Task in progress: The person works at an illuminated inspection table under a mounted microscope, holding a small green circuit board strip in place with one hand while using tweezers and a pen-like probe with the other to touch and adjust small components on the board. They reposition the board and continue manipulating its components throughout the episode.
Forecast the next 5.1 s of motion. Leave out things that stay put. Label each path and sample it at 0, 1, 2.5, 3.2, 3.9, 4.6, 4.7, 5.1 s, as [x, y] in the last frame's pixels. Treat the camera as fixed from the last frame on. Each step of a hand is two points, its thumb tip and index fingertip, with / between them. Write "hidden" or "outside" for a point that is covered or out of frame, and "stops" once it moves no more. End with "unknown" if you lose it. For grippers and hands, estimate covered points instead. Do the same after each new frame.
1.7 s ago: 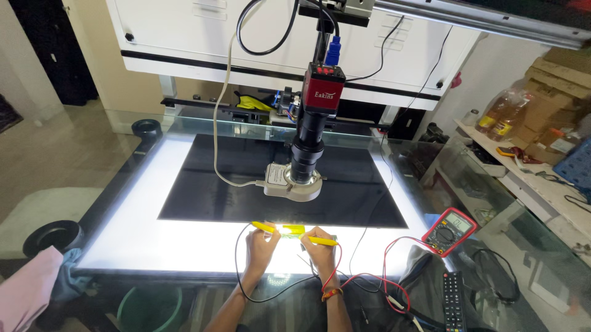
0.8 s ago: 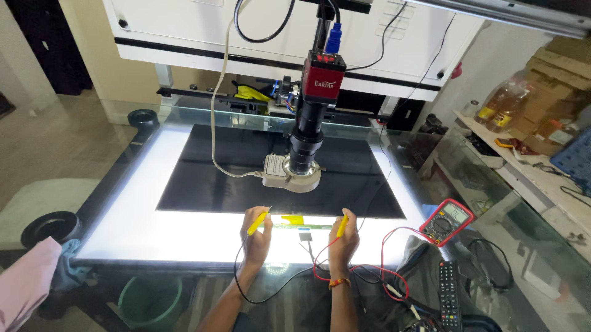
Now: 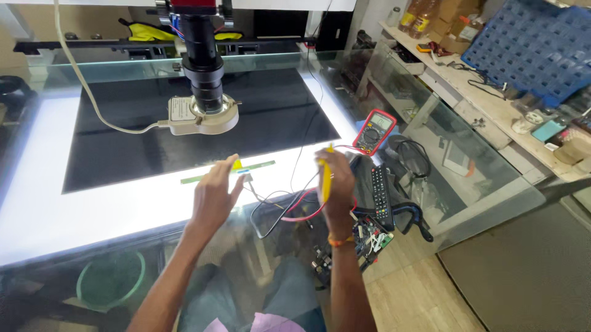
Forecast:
yellow probe with black lead: [326, 157] [353, 169] stops
yellow probe with red lead: [326, 183] [340, 181] stops
green circuit board strip: [231, 172] [231, 172] [209, 163] [214, 168] stops
left hand: [242, 177]/[234, 157] [172, 176]/[155, 162] [166, 166]/[139, 163] [168, 169]/[140, 168] stops
right hand: [321, 164]/[318, 157] [259, 134]/[269, 128] [246, 148]/[255, 137] [249, 155]/[256, 144] [250, 159]/[256, 149] stops

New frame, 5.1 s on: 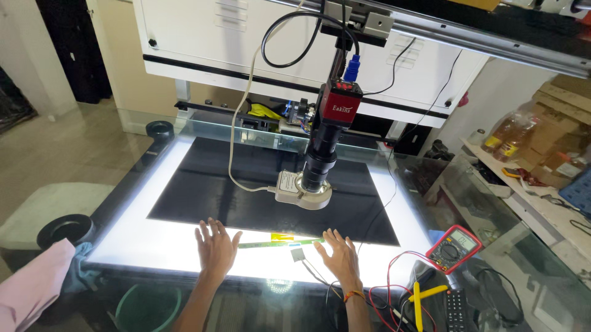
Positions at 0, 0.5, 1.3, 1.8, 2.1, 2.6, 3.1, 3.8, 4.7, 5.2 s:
left hand: [240, 231]/[216, 221] [239, 231]/[215, 220] [236, 232]/[214, 218] [235, 235]/[215, 221] [235, 234]/[215, 222] [242, 233]/[228, 220] [242, 232]/[227, 217] [245, 230]/[230, 214] [244, 229]/[232, 216] [272, 246]/[271, 230]
right hand: [314, 243]/[324, 233] [312, 242]/[323, 232] [314, 242]/[322, 229] [317, 246]/[324, 235] [305, 272]/[317, 280] [322, 241]/[333, 233] stops

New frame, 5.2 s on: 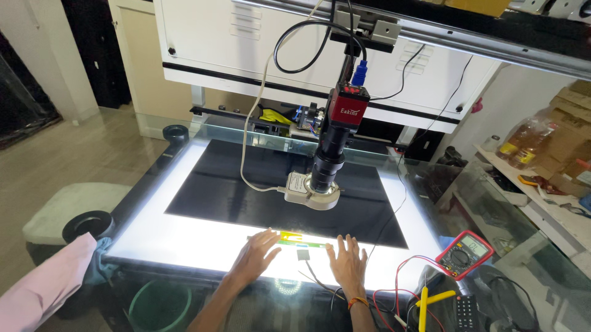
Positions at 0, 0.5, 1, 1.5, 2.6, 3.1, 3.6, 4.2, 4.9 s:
left hand: [281, 249]/[280, 234] [289, 259]/[289, 247] [289, 261]/[286, 245] [289, 260]/[286, 243] [289, 266]/[285, 250] [286, 267]/[283, 251] [283, 267]/[281, 252] [282, 267]/[282, 253] [277, 267]/[282, 255]
right hand: [327, 243]/[340, 235] [327, 244]/[340, 236] [328, 244]/[340, 236] [327, 241]/[338, 232] [477, 319]/[476, 313] outside outside outside outside

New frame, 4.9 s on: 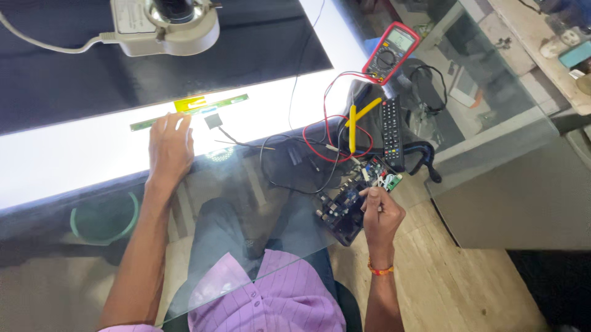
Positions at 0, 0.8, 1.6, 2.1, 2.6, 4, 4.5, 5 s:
green circuit board strip: [189, 113] [186, 113] [195, 108] [196, 103] [195, 101] [198, 104] [197, 106] [193, 108]
thin blue pen-like tool: hidden hidden hidden [383, 113] [379, 109] [287, 121] [263, 109] [246, 95]
black remote control: [392, 134] [392, 134] [382, 132] [371, 126] stops
left hand: [191, 132]/[190, 118] [188, 134]/[187, 122] [198, 128]/[195, 111] [196, 123]/[194, 107] [195, 121]/[193, 104] [201, 123]/[197, 108] stops
right hand: [374, 187]/[364, 195] [420, 145]/[422, 143] [399, 130]/[399, 122] [388, 127]/[390, 118] [376, 119]/[378, 120] [288, 114]/[280, 112] [256, 97]/[251, 92] [219, 95]/[214, 87]

